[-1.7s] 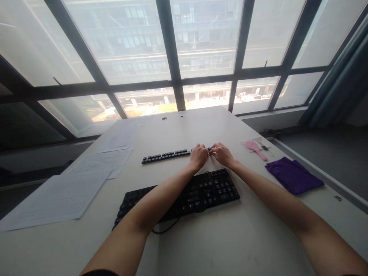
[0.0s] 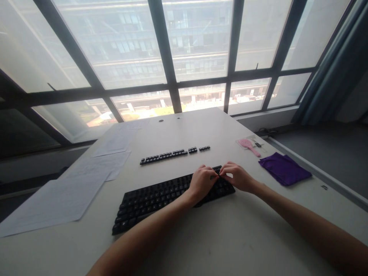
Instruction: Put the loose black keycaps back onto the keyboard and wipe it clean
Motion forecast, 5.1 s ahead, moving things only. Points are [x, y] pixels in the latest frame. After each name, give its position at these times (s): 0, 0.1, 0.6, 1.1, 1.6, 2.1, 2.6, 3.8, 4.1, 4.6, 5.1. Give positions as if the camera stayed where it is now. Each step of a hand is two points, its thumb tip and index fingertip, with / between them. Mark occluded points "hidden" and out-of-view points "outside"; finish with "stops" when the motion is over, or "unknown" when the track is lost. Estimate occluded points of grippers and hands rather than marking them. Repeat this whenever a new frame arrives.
black keycap: hidden hidden hidden hidden [140, 167] [140, 167] [139, 167] [117, 205] stops
black keycap: hidden hidden hidden hidden [143, 165] [143, 165] [144, 166] [129, 201] [128, 202] stops
left hand: [218, 177]/[219, 178] [218, 177]/[219, 179] [219, 179]/[219, 183] [219, 179]/[219, 183] [187, 174]/[190, 171] [137, 167]/[138, 164] [143, 167]/[144, 164] [124, 203]/[126, 201] [123, 204]/[127, 204] [123, 207]/[127, 207] [123, 208]/[128, 207]
right hand: [222, 175]/[220, 179] [222, 175]/[220, 179] [224, 179]/[223, 182] [223, 178]/[223, 182] [221, 175]/[218, 175] [162, 165]/[160, 168] [145, 166]/[146, 166] [134, 200]/[129, 204] [133, 201]/[129, 205] [132, 202]/[130, 209] [132, 202]/[131, 210]

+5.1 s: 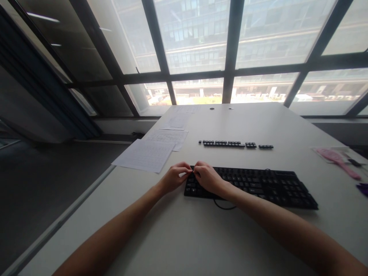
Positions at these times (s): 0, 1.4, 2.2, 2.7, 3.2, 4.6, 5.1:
black keycap: [205, 146] [205, 144] [199, 156] [199, 170] [199, 169] [200, 173] hidden
black keycap: [208, 146] [208, 144] [204, 151] [204, 170] [203, 170] [203, 174] hidden
left hand: [191, 174]/[193, 175] [204, 146]/[206, 145] [200, 157]/[200, 156] [199, 171]/[199, 170] [199, 170]/[199, 171] [199, 174]/[200, 177] [202, 154]/[204, 152]
right hand: [196, 172]/[195, 178] [210, 144]/[209, 146] [205, 150]/[205, 152] [204, 171]/[203, 172] [205, 171]/[202, 173] [203, 174]/[204, 178] [214, 153]/[211, 154]

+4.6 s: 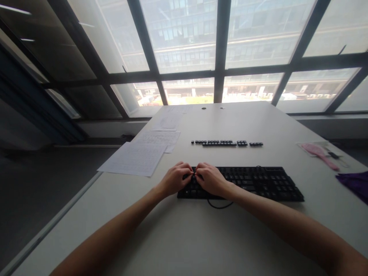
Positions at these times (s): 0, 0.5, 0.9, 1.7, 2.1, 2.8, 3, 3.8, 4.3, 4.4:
black keycap: [204, 146] [204, 146] [204, 144] [200, 157] [201, 173] [202, 174] [202, 174] [202, 174] hidden hidden
black keycap: [206, 146] [207, 144] [207, 144] [207, 153] [205, 173] [205, 174] [205, 174] [205, 174] hidden hidden
left hand: [192, 176]/[193, 178] [195, 155]/[197, 153] [203, 145]/[205, 145] [200, 158]/[200, 157] [201, 174]/[202, 174] [200, 176]/[202, 178] [201, 174]/[203, 176] [201, 176]/[203, 179] [200, 163]/[201, 167] [202, 155]/[203, 156]
right hand: [196, 175]/[197, 179] [207, 154]/[204, 154] [208, 143]/[207, 145] [207, 153]/[207, 155] [206, 174]/[205, 175] [207, 176]/[206, 179] [207, 175]/[206, 179] [206, 175]/[207, 180] [210, 164]/[207, 166] [215, 153]/[212, 154]

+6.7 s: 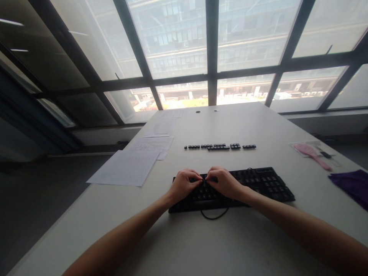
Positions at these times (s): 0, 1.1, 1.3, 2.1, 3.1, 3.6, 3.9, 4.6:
black keycap: [208, 149] [208, 149] [208, 149] [209, 158] [212, 180] [212, 180] [212, 180] hidden
black keycap: [211, 149] [211, 149] [211, 149] [212, 156] [215, 179] [215, 180] [215, 180] hidden
left hand: [203, 181]/[204, 182] [202, 167]/[204, 166] [206, 152]/[207, 150] [210, 158]/[209, 158] [212, 181]/[213, 184] stops
right hand: [209, 181]/[206, 183] [214, 163]/[211, 163] [216, 148]/[213, 150] [213, 156]/[212, 157] [217, 180]/[217, 185] [217, 181]/[216, 186] [215, 184]/[215, 185] [213, 184]/[215, 186]

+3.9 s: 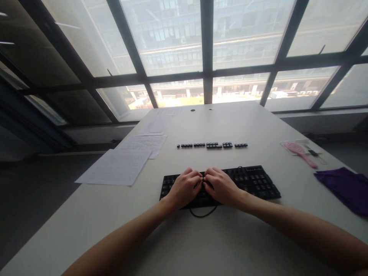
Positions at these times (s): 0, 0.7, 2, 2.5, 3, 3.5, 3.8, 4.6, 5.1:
black keycap: [208, 146] [208, 146] [207, 148] [210, 174] [210, 177] [212, 178] [212, 178] [212, 178] hidden
black keycap: [210, 146] [210, 146] [210, 148] [216, 172] [214, 176] [214, 178] [214, 178] [214, 178] hidden
left hand: [202, 182]/[203, 185] [201, 183]/[204, 184] [207, 150]/[209, 150] [211, 175]/[213, 175] [211, 178]/[212, 179] [212, 180]/[213, 182] [212, 181]/[214, 183] [211, 179]/[213, 181] [209, 154]/[211, 152]
right hand: [205, 183]/[205, 185] [203, 183]/[205, 185] [211, 149]/[210, 152] [218, 172]/[216, 174] [217, 177]/[216, 179] [216, 178]/[215, 182] [216, 179]/[216, 184] [216, 179]/[215, 184] [225, 149]/[222, 151]

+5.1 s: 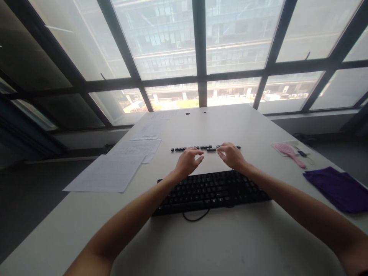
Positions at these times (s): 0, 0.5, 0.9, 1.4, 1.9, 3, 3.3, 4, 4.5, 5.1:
black keycap: [208, 150] [209, 150] [208, 156] [213, 177] [215, 180] [214, 177] hidden hidden hidden hidden
wide black keycap: [213, 150] [213, 150] [214, 151] [220, 175] [219, 178] [219, 177] hidden hidden hidden hidden
black keycap: hidden hidden hidden [219, 150] [219, 150] [219, 150] [219, 150] [219, 151] [228, 173] [229, 177]
black keycap: hidden hidden hidden [222, 149] [222, 149] [222, 149] [222, 149] [222, 150] [232, 169] [234, 176]
left hand: [203, 157]/[205, 155] [208, 150]/[210, 152] [209, 156]/[209, 156] [214, 178]/[214, 178] [214, 181]/[216, 182] [212, 178]/[214, 178] [214, 158]/[215, 155] [219, 152]/[220, 153] [228, 174]/[229, 174] [227, 177]/[229, 179]
right hand: [219, 153]/[216, 154] [214, 150]/[213, 152] [216, 152]/[215, 154] [222, 177]/[222, 178] [222, 179]/[220, 180] [222, 175]/[221, 178] [229, 151]/[226, 151] [222, 151]/[220, 154] [234, 169]/[232, 170] [235, 176]/[233, 178]

